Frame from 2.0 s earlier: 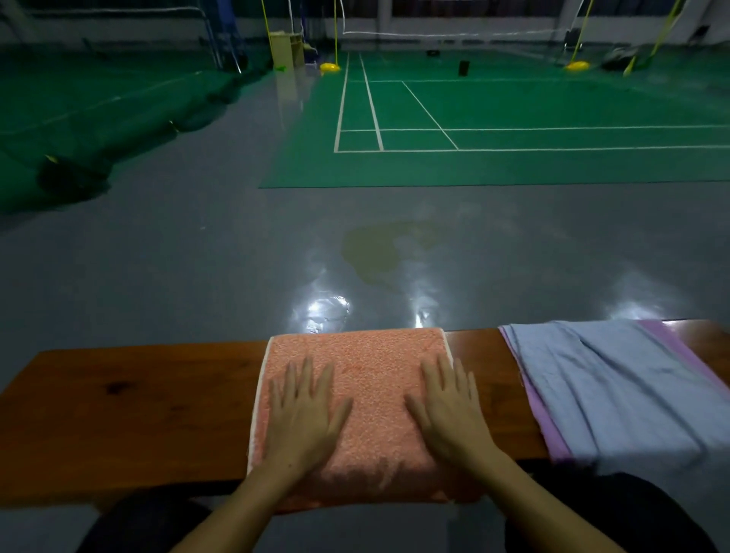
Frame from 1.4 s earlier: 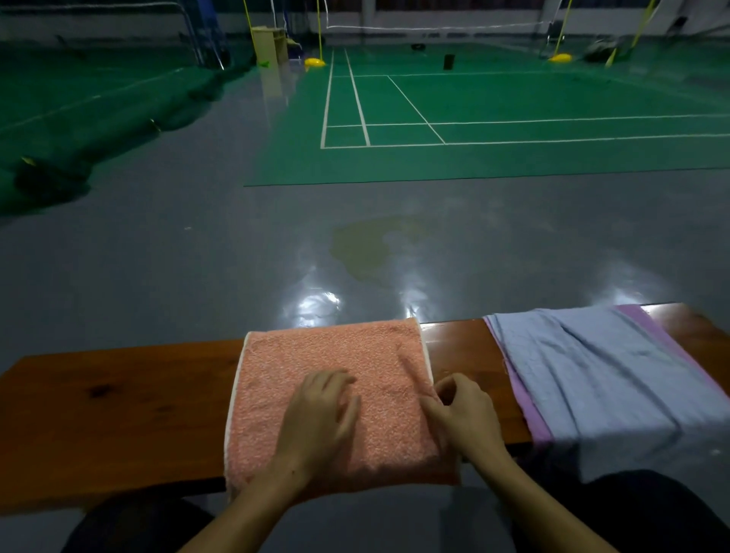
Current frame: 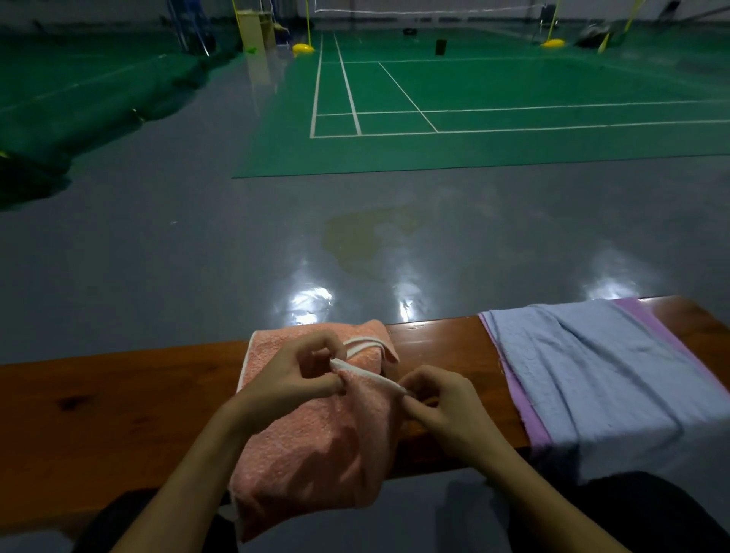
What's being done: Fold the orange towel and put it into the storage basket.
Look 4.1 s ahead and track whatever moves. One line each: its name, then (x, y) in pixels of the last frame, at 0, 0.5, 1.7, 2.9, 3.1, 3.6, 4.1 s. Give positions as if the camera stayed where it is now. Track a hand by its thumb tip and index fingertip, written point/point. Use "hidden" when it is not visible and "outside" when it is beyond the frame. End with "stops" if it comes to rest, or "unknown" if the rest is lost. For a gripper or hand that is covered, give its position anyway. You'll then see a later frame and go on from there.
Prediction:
orange towel: (319, 428) (316, 423) (321, 368) (350, 430) (345, 416) (344, 416) (345, 398)
left hand: (346, 382)/(343, 369) (320, 370)/(313, 356) (264, 264)/(257, 224) (296, 333)/(300, 334) (298, 323)/(302, 322) (328, 379)/(334, 359) (347, 388)/(335, 351)
right hand: (397, 396)/(396, 391) (372, 365)/(372, 359) (399, 257)/(406, 270) (389, 340)/(386, 336) (382, 331)/(376, 321) (346, 400)/(351, 358) (350, 400)/(353, 358)

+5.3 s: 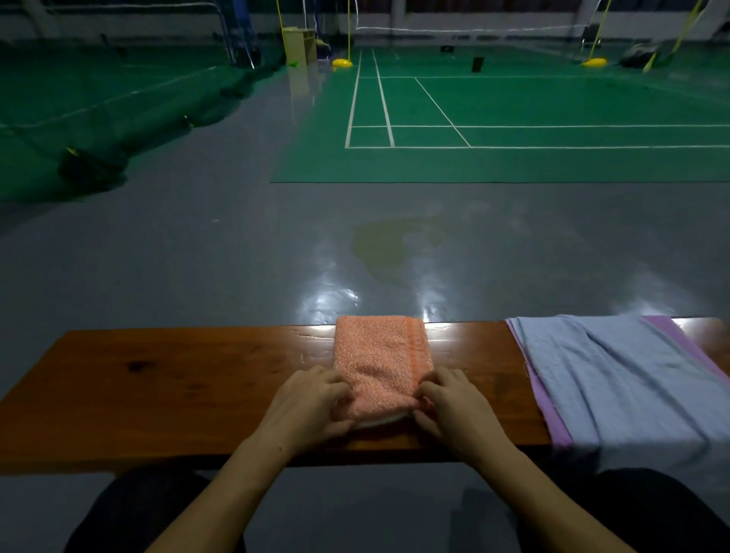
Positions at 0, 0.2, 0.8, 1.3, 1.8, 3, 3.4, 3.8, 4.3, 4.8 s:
orange towel: (382, 369) (382, 365) (386, 385) (391, 407) (384, 392) (382, 393) (381, 390) (380, 375) (381, 390) (379, 398)
left hand: (358, 420)/(356, 394) (351, 405)/(347, 397) (358, 399)/(347, 406) (352, 380)/(357, 373) (345, 350)/(348, 358) (350, 390)/(335, 349) (346, 439)/(356, 388) (346, 418)/(355, 380) (338, 382)/(331, 387) (340, 376)/(326, 379)
right hand: (409, 411)/(414, 397) (409, 406)/(414, 394) (420, 399)/(424, 409) (430, 349)/(407, 370) (419, 362)/(416, 381) (419, 382)/(428, 348) (409, 437)/(406, 392) (413, 418)/(407, 384) (420, 381)/(427, 384) (416, 376)/(424, 381)

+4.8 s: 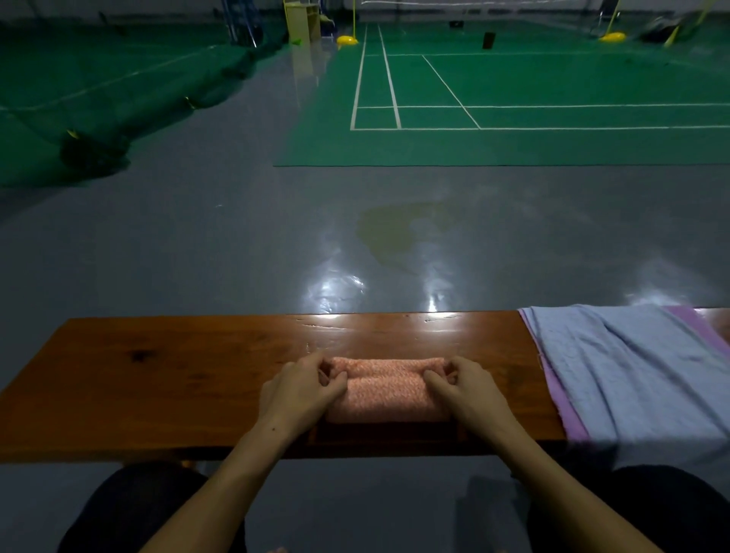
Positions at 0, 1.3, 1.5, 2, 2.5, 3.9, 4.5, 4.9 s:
orange towel: (387, 390) (374, 402) (375, 403) (368, 375) (212, 380) outside outside outside
left hand: (346, 368)/(332, 371) (357, 371)/(328, 376) (355, 377)/(331, 371) (344, 355)/(332, 331) (220, 350)/(194, 342) outside outside outside
right hand: (425, 368)/(433, 373) (394, 402)/(420, 408) (391, 397)/(411, 399) (380, 389)/(377, 367) (308, 381)/(303, 351) outside outside outside

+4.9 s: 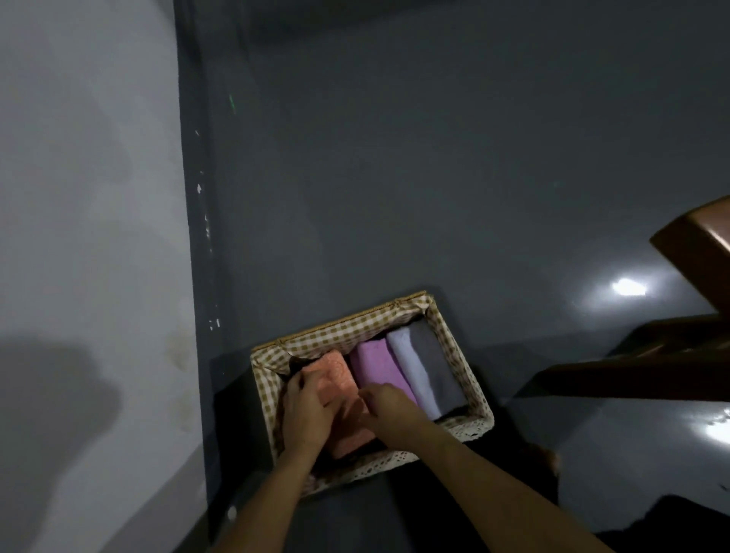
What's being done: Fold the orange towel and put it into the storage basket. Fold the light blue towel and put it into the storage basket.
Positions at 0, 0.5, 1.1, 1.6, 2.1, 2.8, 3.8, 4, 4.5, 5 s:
orange towel: (340, 401) (360, 461) hidden hidden hidden hidden hidden hidden hidden hidden
left hand: (340, 397)/(323, 370) (532, 300)/(529, 316) unknown
right hand: (366, 408)/(365, 398) (579, 361)/(563, 347) unknown

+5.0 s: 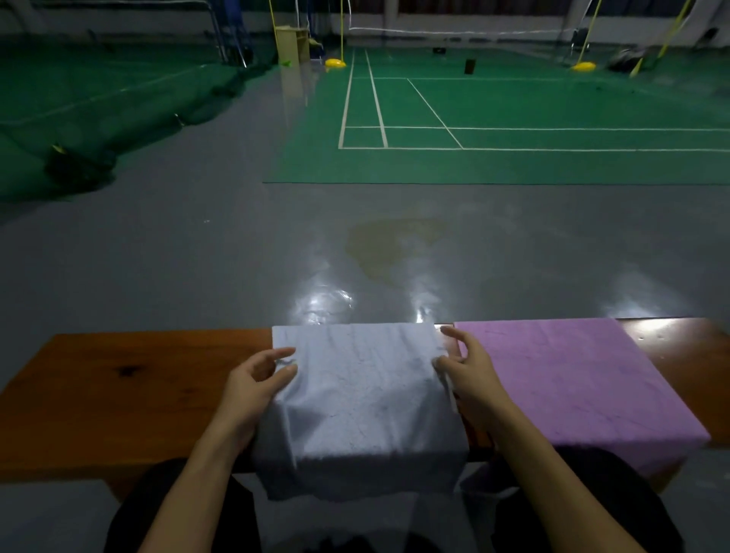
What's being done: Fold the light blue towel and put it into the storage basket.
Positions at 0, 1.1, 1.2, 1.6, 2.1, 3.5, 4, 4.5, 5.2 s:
light blue towel: (360, 405) (356, 269) (355, 269) (350, 298) (353, 364) (343, 396) (345, 395) (337, 399) (320, 402)
left hand: (296, 368)/(294, 351) (218, 148)/(203, 120) (211, 153)/(200, 121) (195, 158)/(183, 148) (128, 195)/(141, 223) (326, 380)/(310, 350) (319, 382)/(297, 350) (405, 373)/(403, 360) (387, 378)/(394, 385)
right hand: (433, 362)/(435, 333) (504, 158)/(521, 132) (509, 159)/(526, 132) (491, 196)/(507, 198) (549, 258)/(554, 272) (369, 379)/(374, 354) (415, 392)/(442, 372) (424, 384)/(431, 386) (389, 388)/(394, 381)

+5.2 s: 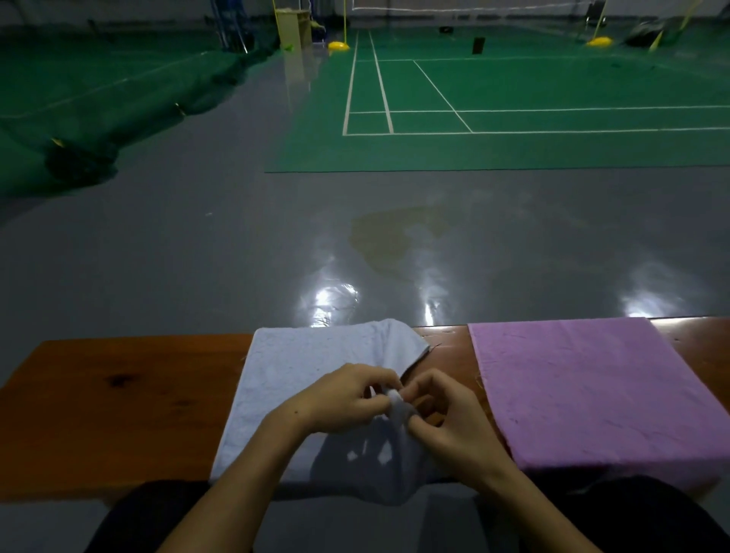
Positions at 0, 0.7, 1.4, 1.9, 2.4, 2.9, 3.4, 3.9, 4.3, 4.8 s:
light blue towel: (325, 410) (335, 424) (321, 420) (333, 421) (329, 410) (379, 372) (404, 450) (385, 427) (382, 413) (377, 414)
left hand: (397, 393)/(405, 400) (366, 377)/(364, 377) (333, 359)/(331, 365) (339, 383)/(334, 384) (325, 328)/(310, 324) (291, 233)/(294, 208) (317, 267)/(306, 267) (342, 325)/(336, 330) (349, 321)/(340, 313) (371, 403)/(377, 384)
right hand: (399, 406)/(405, 398) (417, 433)/(416, 428) (378, 378)/(377, 377) (410, 396)/(408, 391) (420, 341)/(421, 316) (440, 241)/(440, 236) (482, 280)/(479, 276) (425, 324)/(424, 325) (413, 324)/(411, 314) (388, 430)/(391, 377)

